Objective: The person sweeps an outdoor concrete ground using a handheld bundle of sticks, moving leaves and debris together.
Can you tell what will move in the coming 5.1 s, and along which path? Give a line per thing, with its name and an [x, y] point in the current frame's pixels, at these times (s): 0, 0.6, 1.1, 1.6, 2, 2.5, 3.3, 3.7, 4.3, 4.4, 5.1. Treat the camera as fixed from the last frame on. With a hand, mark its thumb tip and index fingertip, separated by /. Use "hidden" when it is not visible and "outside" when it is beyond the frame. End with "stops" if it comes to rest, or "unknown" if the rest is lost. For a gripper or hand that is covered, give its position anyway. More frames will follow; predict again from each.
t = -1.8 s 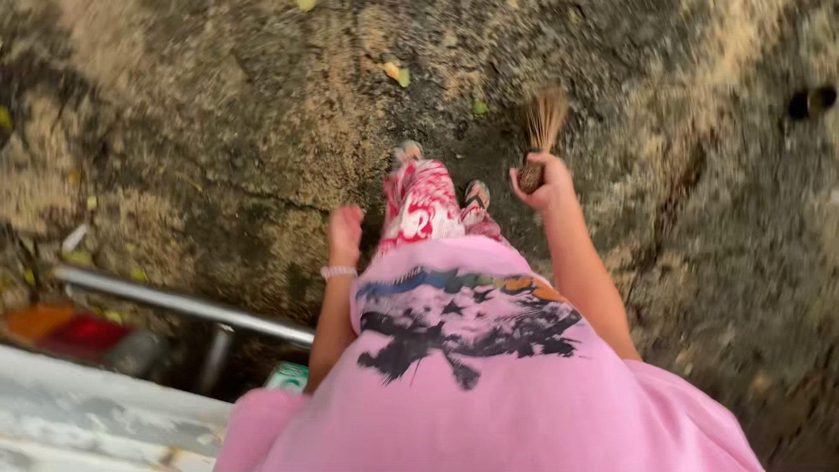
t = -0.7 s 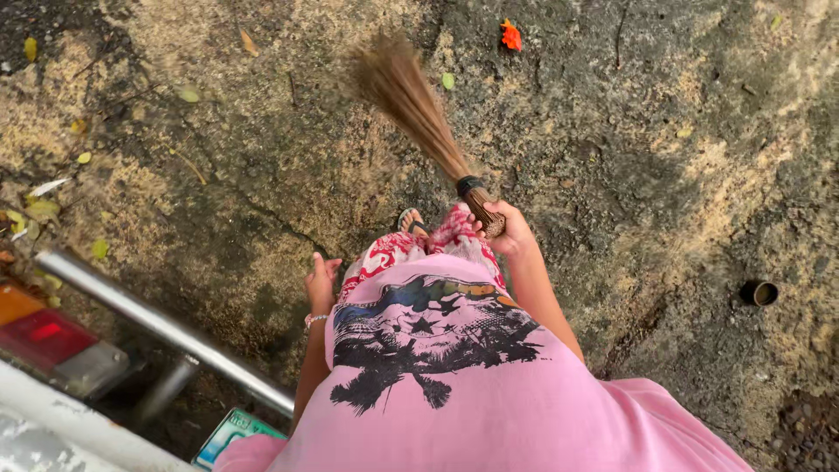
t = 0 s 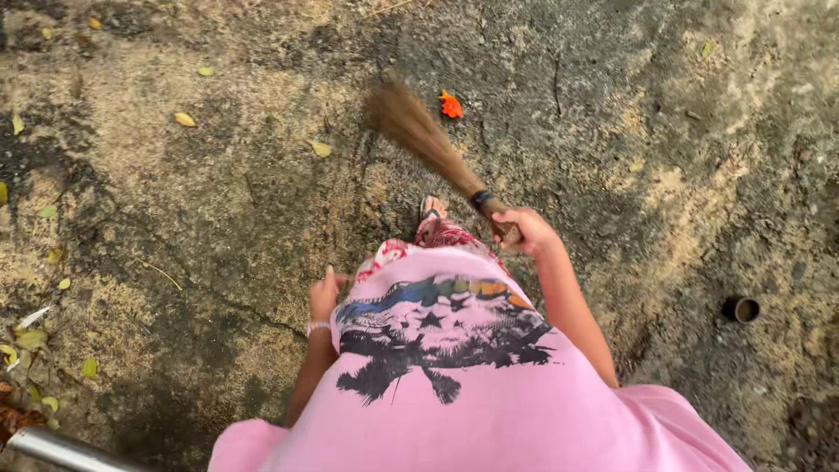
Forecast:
stick broom: [437, 153] [483, 89] [610, 56] [669, 25] outside [811, 73] [772, 84] outside [803, 73] [820, 65] outside
orange flower: [451, 105] [437, 90] [412, 73] stops
left hand: [331, 265]/[345, 276] [347, 196]/[345, 206] [388, 74]/[395, 84] [517, 13]/[517, 28] outside [767, 40]/[746, 57] [755, 134]/[738, 144] [805, 153]/[802, 158] [768, 98]/[763, 108] [787, 101]/[776, 112] [720, 79]/[712, 81]
right hand: [497, 215]/[495, 219] [507, 122]/[506, 126] [590, 99]/[590, 106] [692, 92]/[676, 99] [814, 88]/[801, 96] [790, 99]/[780, 106] [774, 132]/[759, 132] [809, 148]/[799, 149] [790, 92]/[778, 95] [819, 89]/[809, 89] [811, 166]/[800, 172]

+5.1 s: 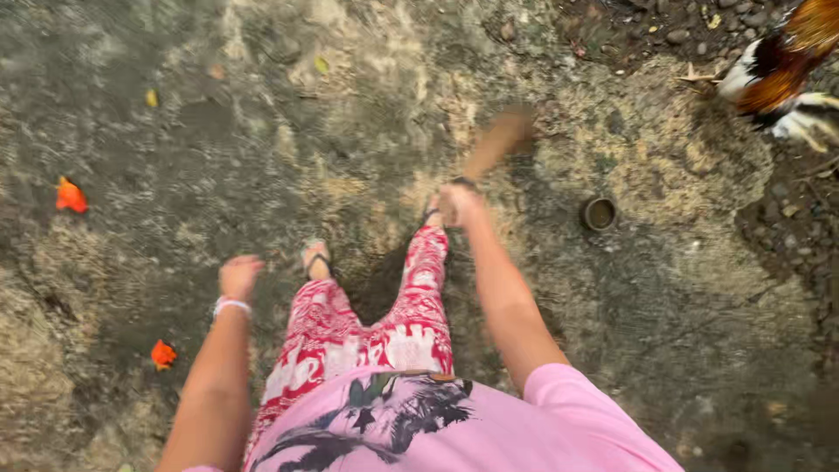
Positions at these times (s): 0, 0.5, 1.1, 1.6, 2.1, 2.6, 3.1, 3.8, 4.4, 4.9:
stick broom: [486, 155] [599, 93] [574, 31] [393, 101] [374, 21] [216, 72] [299, 33] outside [185, 67] outside
left hand: [268, 257]/[272, 254] [478, 194]/[481, 196] [481, 157]/[486, 161] [450, 110]/[465, 121] [356, 65]/[370, 68] [314, 43]/[324, 53] [319, 73]/[329, 70] outside [239, 76]/[252, 71] outside
right hand: [440, 193]/[443, 200] [595, 179]/[595, 171] [598, 97]/[592, 97] [456, 131]/[453, 132] [356, 78]/[360, 82] [315, 48]/[319, 60] [315, 72]/[324, 77] outside [224, 66]/[233, 72] outside

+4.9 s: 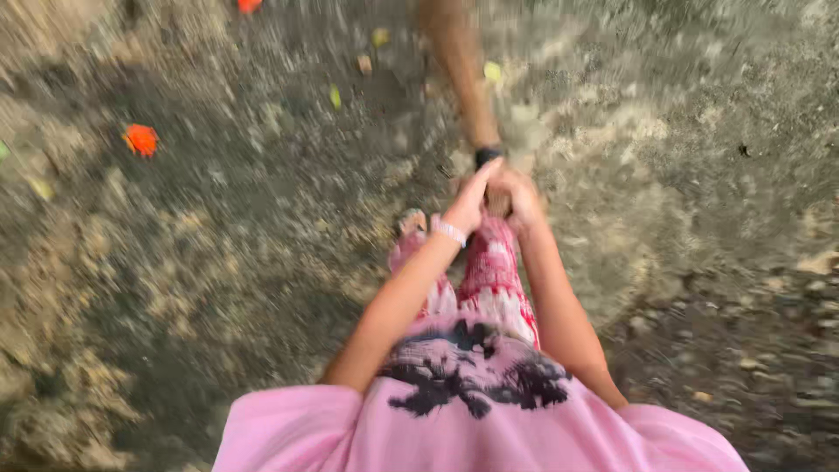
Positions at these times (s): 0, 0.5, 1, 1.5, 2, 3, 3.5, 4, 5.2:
stick broom: [472, 102] [524, 83] [436, 38] [241, 75] outside outside outside outside outside
pale green leaf: [493, 71] [493, 71] [220, 109] [218, 125] stops
left hand: [496, 163]/[502, 169] [495, 118]/[499, 113] [459, 91]/[469, 93] [262, 106]/[272, 103] outside outside outside outside outside
right hand: [497, 178]/[493, 171] [486, 104]/[485, 113] [465, 86]/[459, 90] [252, 97]/[254, 103] outside outside outside outside outside

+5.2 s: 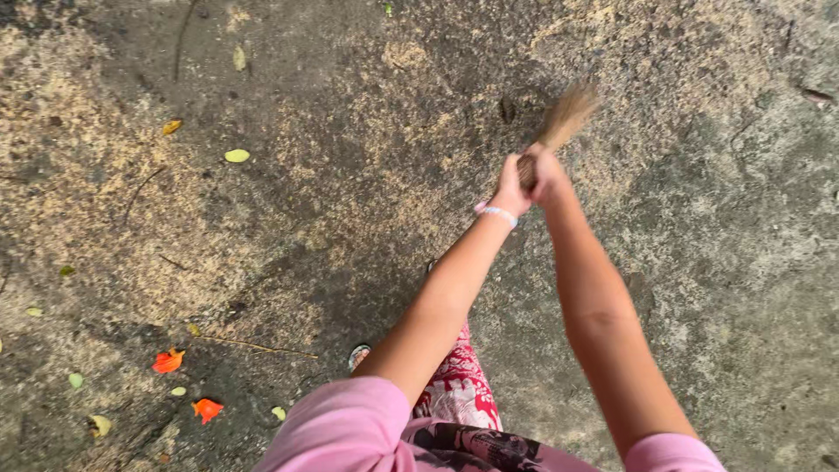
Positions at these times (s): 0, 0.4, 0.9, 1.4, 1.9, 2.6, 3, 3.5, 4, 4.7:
stick broom: [554, 131] [320, 221] [338, 149] [200, 216] [333, 81] [149, 121] [254, 28] [145, 89] [196, 38] [119, 4]
oval yellow-green leaf: [236, 156] [236, 156] [236, 156] [236, 156] [236, 156] [236, 156] [236, 156] [236, 156] [236, 156] [44, 268]
left hand: [517, 148]/[530, 154] [385, 234]/[390, 239] [351, 190]/[362, 183] [247, 228]/[260, 233] [304, 115]/[322, 121] [201, 138]/[202, 145] [210, 86]/[233, 77] [195, 96]/[189, 115] [191, 88]/[207, 80] [127, 44]/[146, 46]
right hand: [525, 148]/[519, 156] [390, 218]/[387, 216] [353, 180]/[354, 189] [248, 216]/[255, 222] [297, 102]/[302, 109] [212, 127]/[219, 139] [233, 88]/[255, 94] [203, 92]/[215, 110] [187, 83]/[206, 94] [139, 46]/[161, 61]

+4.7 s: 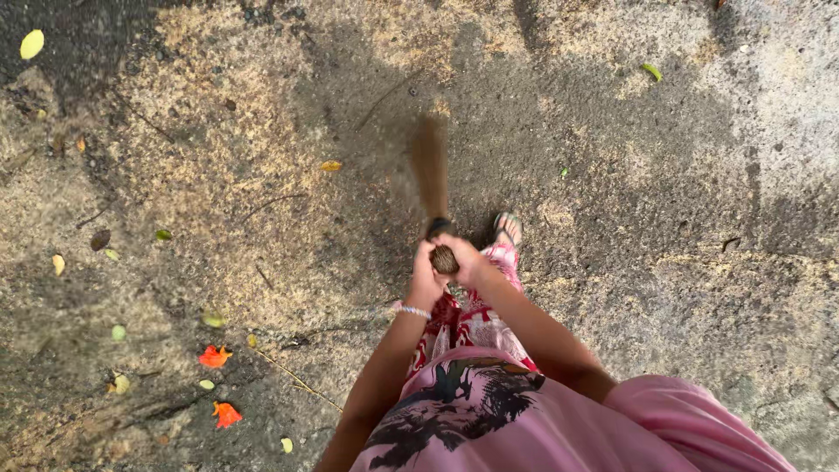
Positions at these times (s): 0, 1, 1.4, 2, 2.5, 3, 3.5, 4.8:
stick broom: [434, 194] [464, 112] [466, 142] [742, 105] [781, 39] outside outside outside
oval yellow-green leaf: [214, 320] [259, 265] [259, 265] hidden hidden hidden hidden hidden
curled green leaf: [652, 71] [652, 71] [652, 71] [652, 71] [652, 71] outside hidden hidden
left hand: [430, 238]/[430, 226] [448, 167]/[461, 157] [523, 181]/[505, 189] [726, 125]/[720, 129] [775, 46]/[774, 54] outside/[797, 11] outside outside
right hand: [436, 242]/[434, 243] [447, 160]/[454, 159] [533, 174]/[519, 175] [740, 118]/[721, 127] [770, 48]/[757, 53] outside/[819, 10] outside outside

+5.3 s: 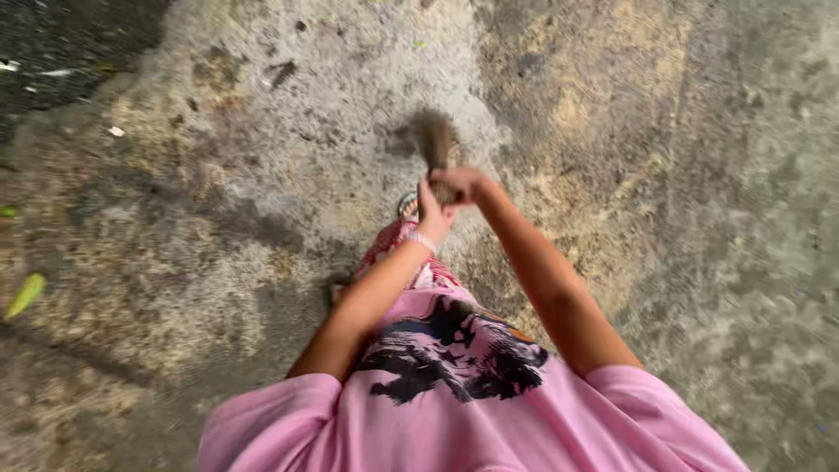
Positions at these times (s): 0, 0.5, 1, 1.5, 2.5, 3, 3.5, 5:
stick broom: [437, 155] [446, 17] outside outside outside [309, 74] [314, 48] outside
left hand: [424, 176]/[442, 179] [489, 39]/[500, 52] outside outside [449, 21]/[454, 16] [380, 55]/[405, 57] [344, 98]/[340, 84] [204, 1]/outside
right hand: [433, 170]/[433, 179] [515, 41]/[505, 53] outside outside outside [385, 27]/[382, 51] [329, 72]/[341, 83] outside

